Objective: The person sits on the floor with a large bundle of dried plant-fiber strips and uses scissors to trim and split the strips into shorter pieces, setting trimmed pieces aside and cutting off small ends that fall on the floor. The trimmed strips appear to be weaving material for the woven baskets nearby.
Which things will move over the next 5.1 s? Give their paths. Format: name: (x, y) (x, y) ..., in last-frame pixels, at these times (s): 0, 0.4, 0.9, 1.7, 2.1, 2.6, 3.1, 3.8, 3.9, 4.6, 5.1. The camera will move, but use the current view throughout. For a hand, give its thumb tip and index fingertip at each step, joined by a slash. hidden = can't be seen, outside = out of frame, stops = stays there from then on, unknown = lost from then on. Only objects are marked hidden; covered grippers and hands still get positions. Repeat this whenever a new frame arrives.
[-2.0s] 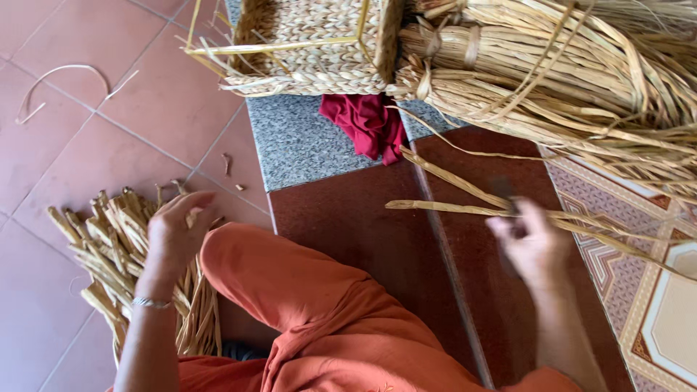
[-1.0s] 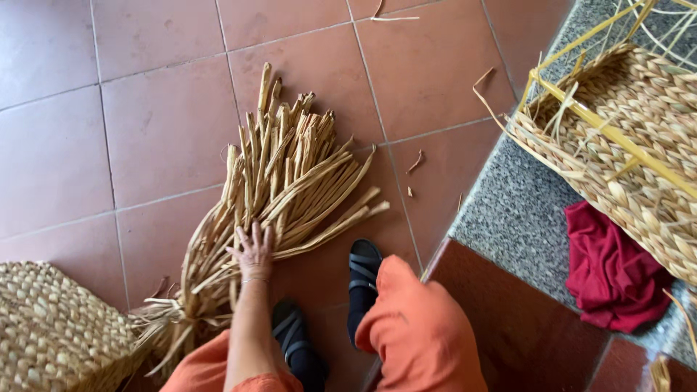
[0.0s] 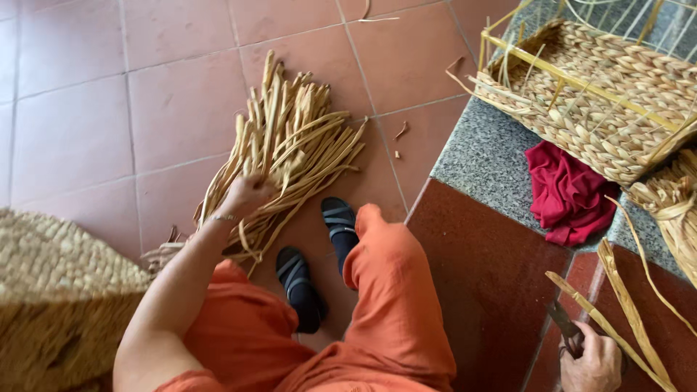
metal scissors: (567, 329) (554, 325) (450, 275) (394, 139) (482, 111) (319, 193) (300, 206) (320, 217) (321, 217) (364, 192) (336, 320)
tied bundle of dried fiber strips: (278, 158) (278, 158) (278, 158) (235, 163) (239, 169) stops
long dried fiber strip: (265, 142) (250, 148) (261, 196) (295, 180) (397, 137) (282, 219) (269, 221) (284, 229) (283, 228) (293, 171) (239, 200)
left hand: (277, 179)/(272, 183) (249, 167)/(248, 169) (279, 188)/(283, 185) (227, 211)/(194, 172) (204, 220)/(203, 218) (296, 182)/(301, 175) (288, 174)/(295, 174) (307, 183)/(309, 191) (308, 183)/(310, 191) (297, 181)/(317, 197) (205, 125)/(216, 117)
right hand: (562, 338)/(573, 326) (552, 327)/(558, 318) (431, 263)/(436, 248) (369, 135)/(381, 132) (445, 98)/(467, 87) (296, 192)/(307, 180) (277, 206)/(295, 179) (306, 209)/(316, 193) (307, 205)/(316, 199) (344, 181)/(344, 175) (309, 320)/(309, 311)

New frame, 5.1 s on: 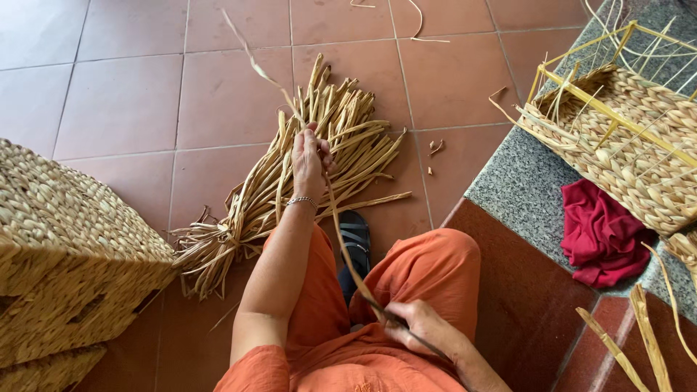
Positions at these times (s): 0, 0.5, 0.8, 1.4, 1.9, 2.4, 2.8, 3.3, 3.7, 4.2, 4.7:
metal scissors: (414, 335) (430, 238) (450, 232) (459, 235) (454, 235) (446, 241) (444, 240) (428, 237) (451, 240) outside outside
long dried fiber strip: (332, 207) (338, 237) (353, 243) (398, 296) (397, 292) (371, 270) (371, 272) (383, 283) (400, 292) outside outside
left hand: (310, 132)/(318, 125) (358, 173)/(363, 168) (369, 199)/(375, 197) (409, 248)/(423, 200) (433, 245)/(436, 225) (405, 210)/(407, 204) (405, 214)/(406, 212) (416, 209)/(421, 208) (440, 234)/(438, 211) (408, 262)/(402, 254) (503, 316)/(507, 314)
right hand: (387, 332)/(386, 323) (450, 237)/(408, 224) (477, 226)/(434, 207) (458, 231)/(440, 224) (455, 228)/(434, 220) (450, 237)/(430, 218) (437, 237)/(433, 225) (397, 243)/(417, 217) (427, 234)/(428, 226) outside outside

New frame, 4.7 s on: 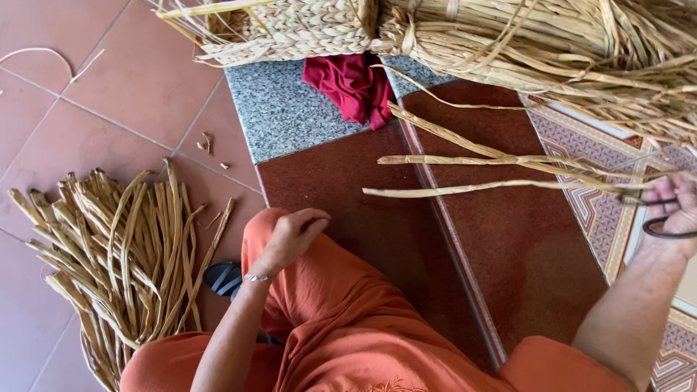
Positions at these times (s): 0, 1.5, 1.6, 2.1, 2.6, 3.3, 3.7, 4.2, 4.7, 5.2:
metal scissors: (659, 207) (336, 162) (309, 157) (310, 164) (250, 157) (197, 211) (192, 210) (187, 241) (169, 268) (190, 263)
thick dried fiber strip: (506, 157) (424, 197) (387, 193) (339, 187) (292, 191) stops
slender dried fiber strip: (490, 161) (425, 199) (386, 189) (315, 170) (291, 178) stops
long dried fiber strip: (512, 183) (425, 202) (382, 198) (340, 192) (285, 192) stops
flat tan fiber strip: hidden hidden hidden hidden hidden (111, 270) (195, 244) (164, 242) (142, 257) (154, 254)
left hand: (324, 223)/(326, 216) (193, 250)/(200, 245) (182, 254)/(191, 248) (178, 261)/(184, 259) (168, 263)/(162, 261) (127, 267)/(131, 269) (193, 255)/(195, 249) (157, 247)/(153, 243) (134, 261)/(141, 253) (144, 258)/(153, 257)
right hand: (693, 169)/(688, 168) (338, 179)/(345, 158) (307, 172)/(315, 154) (309, 170)/(314, 157) (244, 150)/(237, 149) (181, 206)/(190, 216) (174, 219)/(172, 209) (172, 259)/(173, 241) (149, 286)/(138, 250) (165, 274)/(174, 251)

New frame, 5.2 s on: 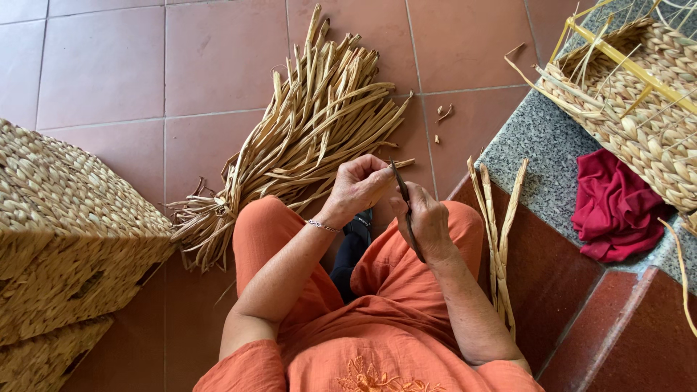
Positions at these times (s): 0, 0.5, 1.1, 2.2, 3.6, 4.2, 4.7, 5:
metal scissors: (407, 207) (409, 209) (418, 209) (493, 160) (415, 159) (366, 200) (371, 209) (374, 208)
tied bundle of dried fiber strips: (300, 139) (300, 139) (300, 139) (315, 144) (321, 143) (347, 149) stops
flat tan fiber strip: (387, 169) (390, 171) (392, 173) (404, 175) (413, 169) stops
left hand: (389, 168)/(389, 173) (389, 171)/(392, 176) (393, 178)/(394, 178) (297, 219)/(283, 184) (276, 216)/(263, 203) (313, 209)/(315, 202) (341, 231)/(332, 204) (329, 214)/(326, 202)
right hand: (393, 197)/(402, 184) (397, 203)/(403, 187) (414, 191)/(400, 191) (475, 141)/(477, 149) (402, 150)/(404, 152) (342, 204)/(350, 198) (345, 209)/(348, 193) (354, 209)/(350, 193)

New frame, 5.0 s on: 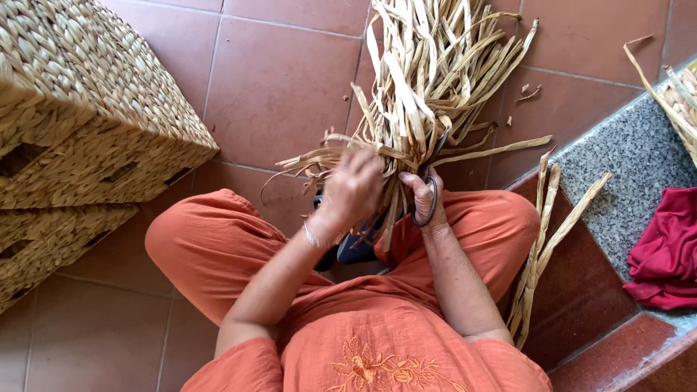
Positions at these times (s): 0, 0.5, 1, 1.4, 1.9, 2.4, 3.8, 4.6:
metal scissors: (428, 180) (434, 180) (451, 205) (450, 203) (448, 198) (446, 200) (448, 195) (445, 194)
tied bundle of dried fiber strips: (414, 103) (423, 108) (435, 109) (433, 110) (431, 107) (431, 110) (426, 108) (421, 105)
left hand: (381, 173)/(382, 159) (390, 213)/(376, 166) (416, 226)/(415, 181) (390, 159)/(388, 152) (393, 150)/(392, 148) (385, 144)/(377, 139) (306, 93)/(313, 106) (304, 92)/(317, 108)
right hand: (407, 175)/(407, 155) (414, 170)/(413, 157) (426, 183)/(421, 171) (425, 187)/(421, 170) (425, 188)/(420, 167) (423, 190)/(416, 175) stops

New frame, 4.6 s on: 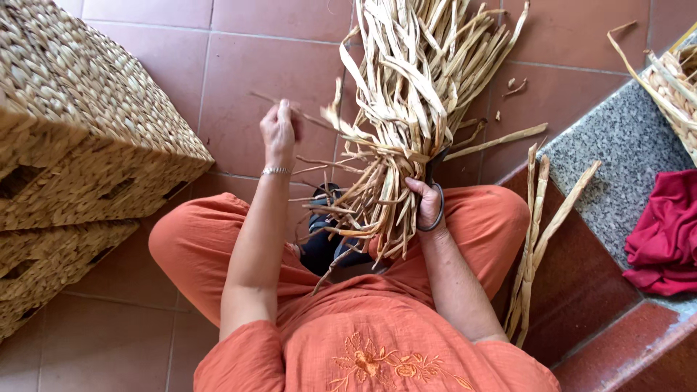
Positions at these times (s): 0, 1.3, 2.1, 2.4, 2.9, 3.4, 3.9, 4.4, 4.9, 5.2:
metal scissors: (432, 187) (395, 178) (504, 152) (513, 157) (501, 141) (537, 149) (525, 185) (468, 179) (465, 180) (464, 185)
tied bundle of dried fiber strips: (408, 103) (393, 101) (333, 102) (335, 94) stops
wide pale fiber strip: hidden hidden hidden hidden (409, 64) (481, 117) (469, 165) (432, 150) (423, 161) (434, 149)
left hand: (287, 96)/(301, 111) (376, 190)/(337, 136) (233, 175)/(225, 150) (322, 132)/(325, 118) (401, 86)/(400, 73) (475, 117)/(472, 123) (473, 165)/(489, 163) (458, 136)/(456, 137) stops
right hand: (411, 180)/(404, 169) (388, 163)/(374, 152) (506, 140)/(491, 137) (522, 140)/(504, 138) (508, 130)/(489, 126) (532, 134)/(537, 128) (502, 174)/(518, 155) (460, 174)/(467, 147) (455, 169)/(460, 159) (458, 173)/(463, 153)

